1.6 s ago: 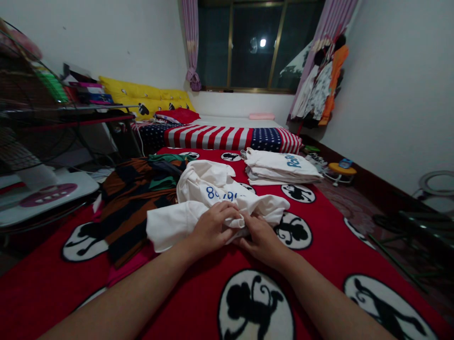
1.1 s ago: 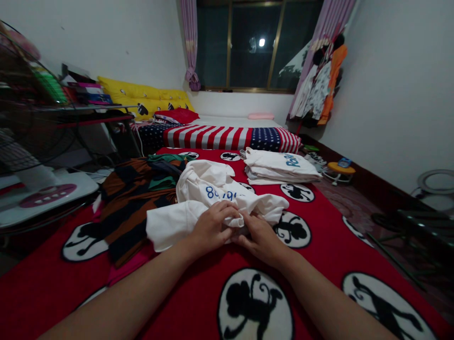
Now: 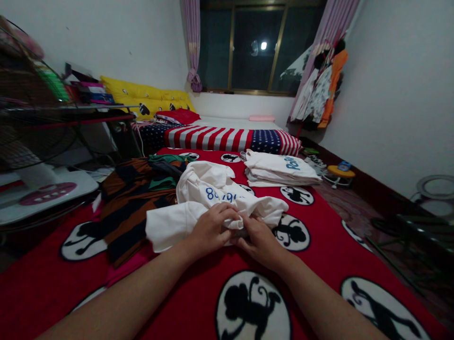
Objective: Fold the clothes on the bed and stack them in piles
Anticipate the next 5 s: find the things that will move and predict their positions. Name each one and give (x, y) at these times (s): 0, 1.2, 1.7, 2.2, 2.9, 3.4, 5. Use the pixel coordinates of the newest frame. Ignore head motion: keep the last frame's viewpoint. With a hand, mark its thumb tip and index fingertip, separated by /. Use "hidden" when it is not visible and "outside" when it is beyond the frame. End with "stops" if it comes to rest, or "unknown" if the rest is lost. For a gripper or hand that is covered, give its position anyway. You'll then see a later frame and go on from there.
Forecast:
white T-shirt with blue Chinese text and phone number: (215, 202) (247, 259) (241, 267) (204, 241) (210, 247) (234, 252) (236, 259)
left hand: (233, 229)/(240, 223) (245, 318)/(227, 312) (242, 224)/(244, 200) (157, 168)/(161, 168) (199, 205)/(200, 192) (216, 199)/(214, 194) (141, 334)/(158, 323)
right hand: (235, 238)/(231, 221) (296, 192)/(298, 188) unknown

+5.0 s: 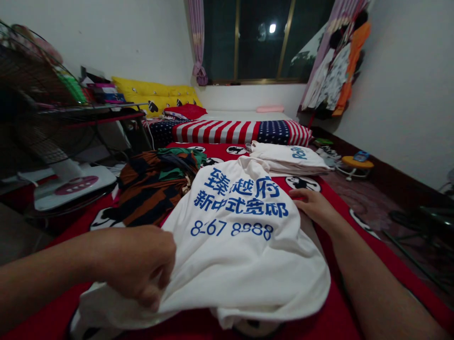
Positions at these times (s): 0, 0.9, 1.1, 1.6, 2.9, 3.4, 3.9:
white T-shirt with blue Chinese text and phone number: (238, 241) (250, 240) (248, 241) (241, 240) (248, 239) (250, 245) (247, 248)
left hand: (154, 293)/(168, 287) (246, 215)/(246, 196) (245, 217)/(246, 201) (203, 179)/(205, 176) (208, 192)/(208, 177) (235, 204)/(248, 195) (233, 199)/(219, 206)
right hand: (288, 200)/(286, 196) (329, 183)/(345, 184) (324, 178)/(338, 175) (316, 188)/(310, 177) unknown

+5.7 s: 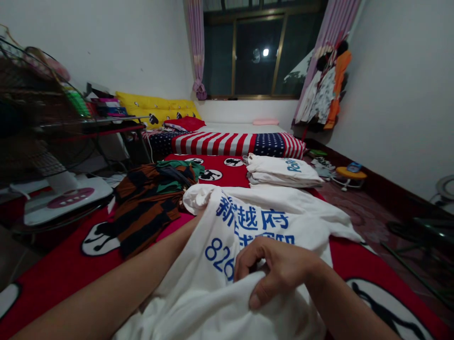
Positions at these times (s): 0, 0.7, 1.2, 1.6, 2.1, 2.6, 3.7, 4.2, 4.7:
white T-shirt with blue Chinese text and phone number: (238, 260) (218, 281) (214, 287) (217, 286) (238, 252) (237, 264) (232, 272) (232, 275) (237, 271)
right hand: (257, 316)/(245, 295) outside (263, 197)/(267, 190) (295, 218)/(303, 223) (296, 190)/(299, 178) (323, 321)/(323, 320) unknown

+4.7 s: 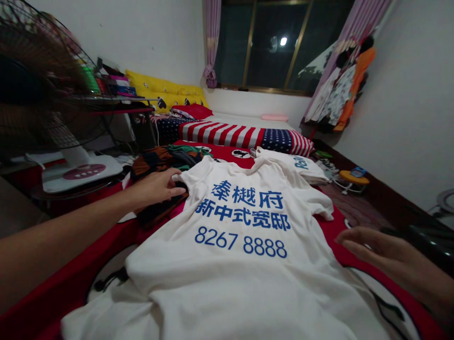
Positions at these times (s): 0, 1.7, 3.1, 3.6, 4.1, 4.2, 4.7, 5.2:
white T-shirt with blue Chinese text and phone number: (241, 250) (250, 239) (248, 232) (242, 234) (240, 236) (240, 236) (243, 237) (244, 239)
left hand: (186, 190)/(184, 177) (250, 206)/(245, 191) (250, 204)/(245, 190) (230, 203)/(235, 194) (187, 161)/(169, 168) (190, 164)/(174, 169) (229, 185)/(229, 188) (221, 187)/(220, 181)
right hand: (346, 244)/(344, 243) (316, 191)/(317, 190) (242, 171)/(247, 163) (240, 190)/(242, 187) (237, 194)/(235, 191) (236, 194)/(235, 191) (251, 185)/(254, 184) (238, 189)/(243, 183)

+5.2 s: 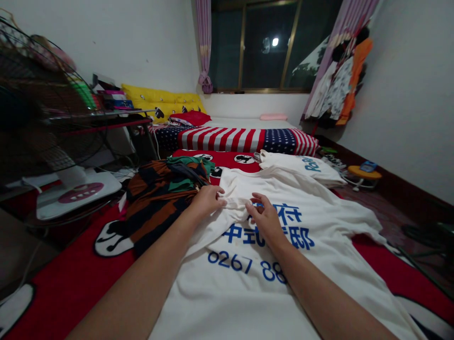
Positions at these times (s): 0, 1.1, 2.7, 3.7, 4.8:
white T-shirt with blue Chinese text and phone number: (259, 263) (260, 263) (264, 276) (281, 277) (280, 244)
left hand: (226, 201)/(225, 193) (239, 213)/(239, 199) (197, 276)/(192, 269) (259, 303)/(248, 278) (256, 221)/(239, 200)
right hand: (247, 203)/(250, 195) (255, 204)/(253, 205) (254, 205)/(257, 195) (265, 172)/(261, 165) (281, 192)/(278, 186)

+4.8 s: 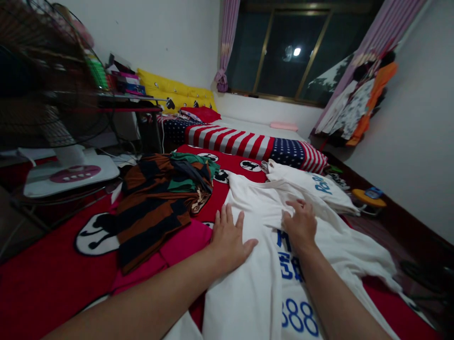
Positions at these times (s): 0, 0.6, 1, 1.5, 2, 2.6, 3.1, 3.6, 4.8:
white T-shirt with blue Chinese text and phone number: (280, 269) (276, 256) (276, 256) (285, 263) (284, 266) (286, 286) (287, 298) (290, 304) (275, 290)
left hand: (257, 239)/(241, 211) (258, 239)/(242, 212) (259, 240)/(242, 212) (258, 238)/(242, 211) (258, 239)/(248, 214) (256, 239)/(248, 215) (266, 255)/(269, 229) (266, 250)/(269, 228) (278, 222)/(276, 221)
right hand: (288, 210)/(285, 202) (240, 175)/(240, 176) (244, 177)/(243, 178) (268, 188)/(267, 186) (270, 189)/(270, 189) (282, 228)/(277, 216) (373, 247)/(378, 241) (367, 223)/(358, 224) unknown

